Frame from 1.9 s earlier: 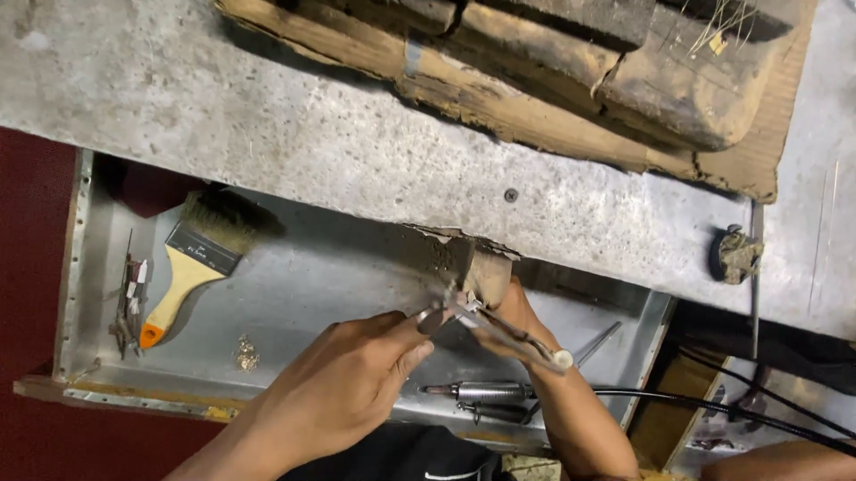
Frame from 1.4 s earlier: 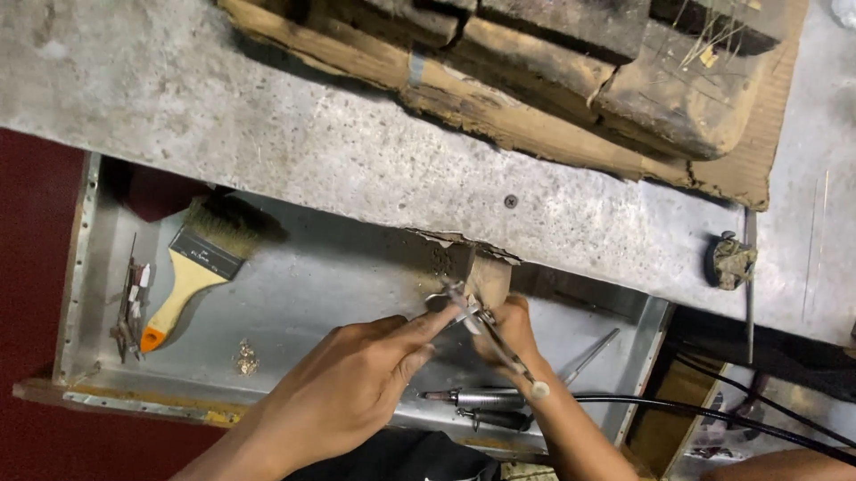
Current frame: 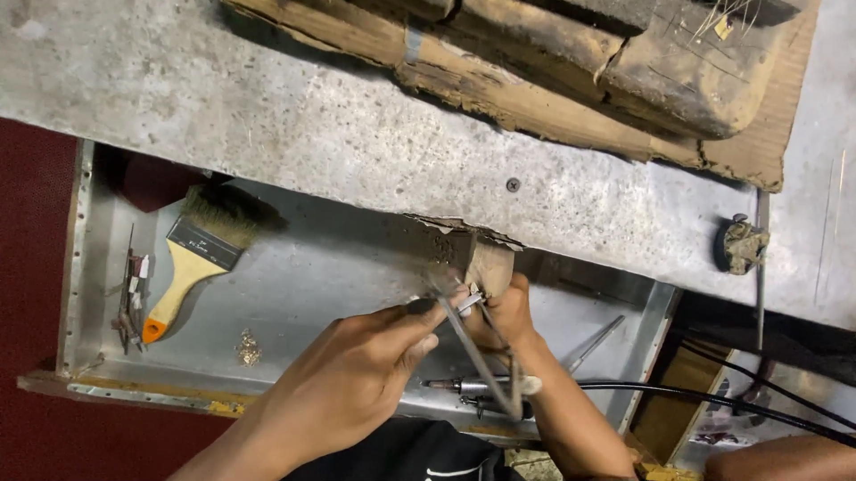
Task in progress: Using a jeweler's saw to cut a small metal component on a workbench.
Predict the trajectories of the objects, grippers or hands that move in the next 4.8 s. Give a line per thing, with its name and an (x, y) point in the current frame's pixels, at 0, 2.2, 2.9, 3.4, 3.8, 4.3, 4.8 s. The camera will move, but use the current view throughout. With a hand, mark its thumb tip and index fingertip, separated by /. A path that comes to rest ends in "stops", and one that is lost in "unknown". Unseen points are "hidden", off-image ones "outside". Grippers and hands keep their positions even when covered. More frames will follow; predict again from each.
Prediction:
jeweler's saw: (481, 350) (537, 307) (527, 318) (514, 333) (502, 327) (484, 339) (504, 338)
right hand: (462, 297)/(487, 317) (525, 295)/(511, 286) (481, 307)/(498, 318) (473, 298)/(490, 313) (475, 303)/(502, 326) (478, 305)/(489, 317) (477, 314)/(484, 326)

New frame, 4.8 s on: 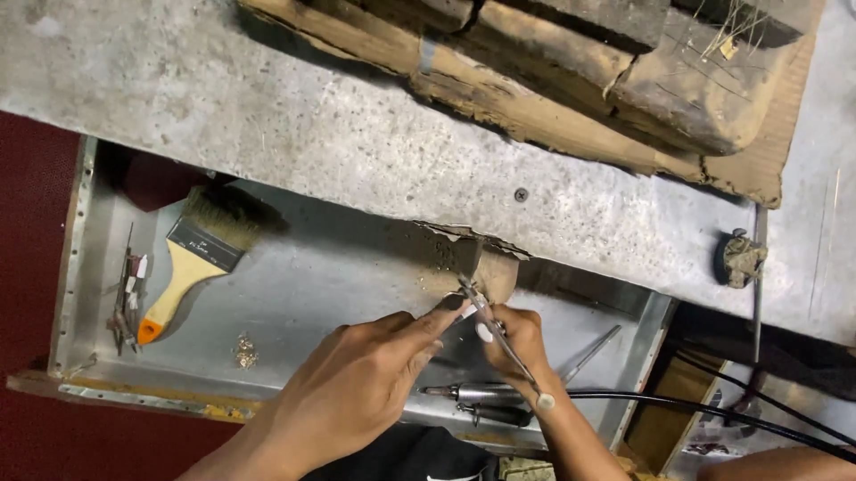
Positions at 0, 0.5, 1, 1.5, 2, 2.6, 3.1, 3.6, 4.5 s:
jeweler's saw: (504, 342) (494, 340) (491, 341) (488, 336) (488, 342) (510, 316) (515, 312) (517, 321) (496, 334)
right hand: (477, 317)/(484, 330) (485, 316)/(486, 322) (476, 307)/(484, 319) (483, 312)/(483, 329) (485, 324)/(484, 334) (484, 308)/(496, 328) (485, 302)/(497, 321) (489, 307)/(511, 325) (488, 314)/(497, 329)

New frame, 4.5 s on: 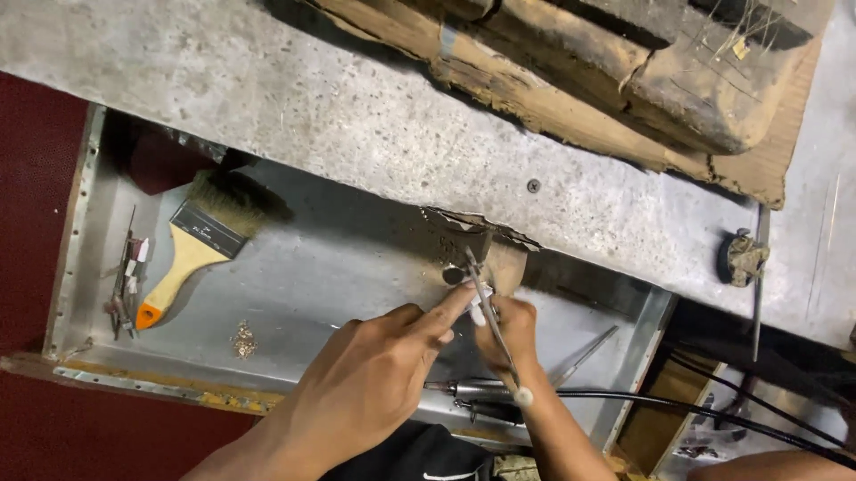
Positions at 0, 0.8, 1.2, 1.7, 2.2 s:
right hand: (489, 311)/(498, 325) (490, 308)/(494, 319) (483, 307)/(488, 315) (485, 310)/(489, 325) (476, 296)/(485, 316)

